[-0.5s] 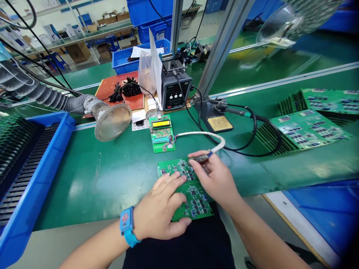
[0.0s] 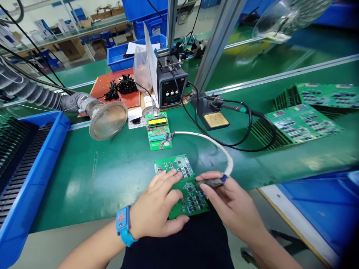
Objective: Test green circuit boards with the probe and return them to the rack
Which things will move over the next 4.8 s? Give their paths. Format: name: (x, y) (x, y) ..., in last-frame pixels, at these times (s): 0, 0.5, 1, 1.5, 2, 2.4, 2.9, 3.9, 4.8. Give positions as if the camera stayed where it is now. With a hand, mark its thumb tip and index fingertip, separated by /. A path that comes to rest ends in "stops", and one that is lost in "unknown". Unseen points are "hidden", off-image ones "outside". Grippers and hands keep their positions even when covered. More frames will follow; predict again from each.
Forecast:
test probe with white cable: (214, 182) (215, 184) (210, 183) (211, 184) (211, 185) (211, 184) (212, 184) (200, 153) (194, 155)
green circuit board: (180, 185) (180, 185) (179, 185) (181, 185) (182, 186) (181, 186) (181, 186) (132, 179) (130, 179)
left hand: (184, 217)/(182, 200) (184, 217)/(182, 200) (183, 215)/(182, 200) (181, 214)/(182, 200) (184, 218)/(184, 195) (194, 235)/(179, 167) (194, 234)/(179, 167) (136, 205)/(131, 165) (185, 214)/(189, 208)
right hand: (202, 183)/(201, 177) (202, 184)/(200, 180) (199, 183)/(198, 181) (200, 185)/(197, 180) (201, 185)/(199, 182) (200, 184)/(198, 181) (200, 183)/(199, 181) (190, 155)/(191, 147) (185, 155)/(184, 152)

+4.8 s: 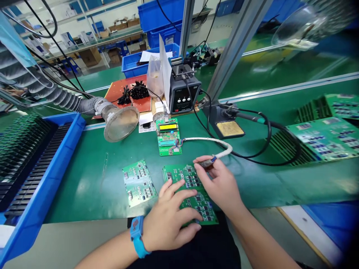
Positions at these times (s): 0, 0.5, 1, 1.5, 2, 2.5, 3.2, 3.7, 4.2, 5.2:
test probe with white cable: (206, 164) (207, 163) (207, 163) (207, 164) (207, 164) (225, 189) (223, 195) stops
left hand: (195, 225)/(200, 220) (197, 225)/(195, 216) (195, 224)/(190, 216) (195, 225)/(192, 216) (195, 225)/(192, 217) (194, 224)/(192, 217) (194, 224)/(192, 217) (195, 224)/(192, 217) (201, 232)/(195, 210) (204, 244)/(186, 173)
right hand: (196, 164)/(196, 161) (197, 164)/(196, 161) (197, 165)/(196, 161) (197, 164)/(197, 162) (197, 165)/(196, 162) (211, 187)/(210, 179) (210, 194)/(208, 186) (208, 193)/(207, 191) stops

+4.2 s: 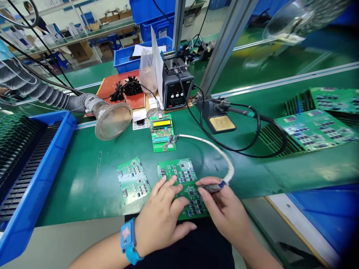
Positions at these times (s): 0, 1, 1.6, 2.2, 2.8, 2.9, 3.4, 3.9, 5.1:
test probe with white cable: (212, 188) (213, 188) (214, 188) (205, 159) (197, 160) (198, 160) (212, 159) (206, 159) (203, 159)
green circuit board: (182, 188) (183, 189) (183, 189) (138, 178) (134, 179) (134, 180) (130, 179) stops
left hand: (194, 224)/(188, 204) (197, 236)/(180, 168) (196, 233)/(179, 168) (144, 205)/(135, 159) (136, 201)/(131, 163) (136, 203)/(130, 163) (196, 238)/(189, 168) (191, 231)/(186, 168) (188, 229)/(184, 179)
right hand: (202, 188)/(199, 184) (201, 188)/(199, 184) (201, 187)/(200, 184) (196, 159)/(195, 151) (190, 161)/(188, 153) (191, 161)/(189, 152) (202, 158)/(203, 149) (197, 160)/(196, 151) (194, 160)/(193, 154)

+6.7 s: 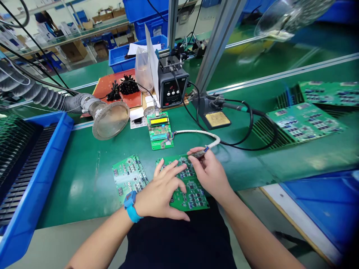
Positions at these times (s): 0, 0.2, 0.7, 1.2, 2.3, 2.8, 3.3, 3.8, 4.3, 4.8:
test probe with white cable: (199, 154) (199, 154) (199, 154) (200, 154) (215, 181) (215, 181) (211, 182) stops
left hand: (190, 224)/(184, 193) (190, 224)/(191, 200) (190, 224)/(188, 195) (190, 224)/(179, 163) stops
right hand: (191, 155)/(190, 152) (191, 155)/(190, 151) (190, 155)/(190, 151) (190, 155)/(190, 152) (205, 182)/(203, 176) (203, 182)/(202, 176) (200, 182)/(199, 179) stops

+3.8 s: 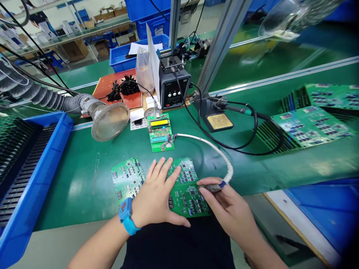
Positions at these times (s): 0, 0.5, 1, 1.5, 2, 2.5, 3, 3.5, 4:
test probe with white cable: (213, 188) (213, 188) (213, 187) (213, 187) (220, 178) (201, 157) (197, 156) stops
green circuit board: (183, 188) (183, 188) (183, 188) (184, 188) (178, 186) (135, 181) (129, 183) stops
right hand: (202, 188)/(199, 184) (203, 188)/(200, 184) (202, 188)/(200, 184) (202, 188)/(200, 184) (206, 174)/(205, 167) (192, 159)/(191, 151) (188, 158)/(188, 151) (189, 157)/(188, 153) (187, 159)/(187, 154)

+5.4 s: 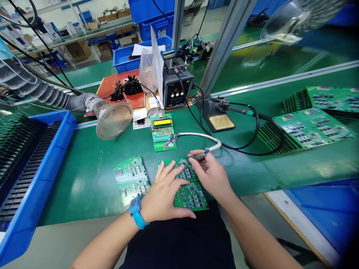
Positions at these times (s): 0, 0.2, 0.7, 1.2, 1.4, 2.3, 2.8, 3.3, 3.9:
test probe with white cable: (199, 156) (205, 159) (213, 183) (212, 184) (212, 184) (211, 184) (212, 184) (212, 184) (201, 158)
green circuit board: (183, 185) (182, 185) (183, 185) (183, 185) (183, 185) (182, 185) (182, 185) (182, 185) (136, 179)
right hand: (190, 157)/(190, 153) (195, 162)/(195, 155) (201, 183)/(199, 177) (201, 184)/(199, 181) (202, 184)/(199, 181) (202, 184)/(199, 182) (202, 184)/(199, 181) (201, 183)/(199, 181) (192, 158)/(191, 152)

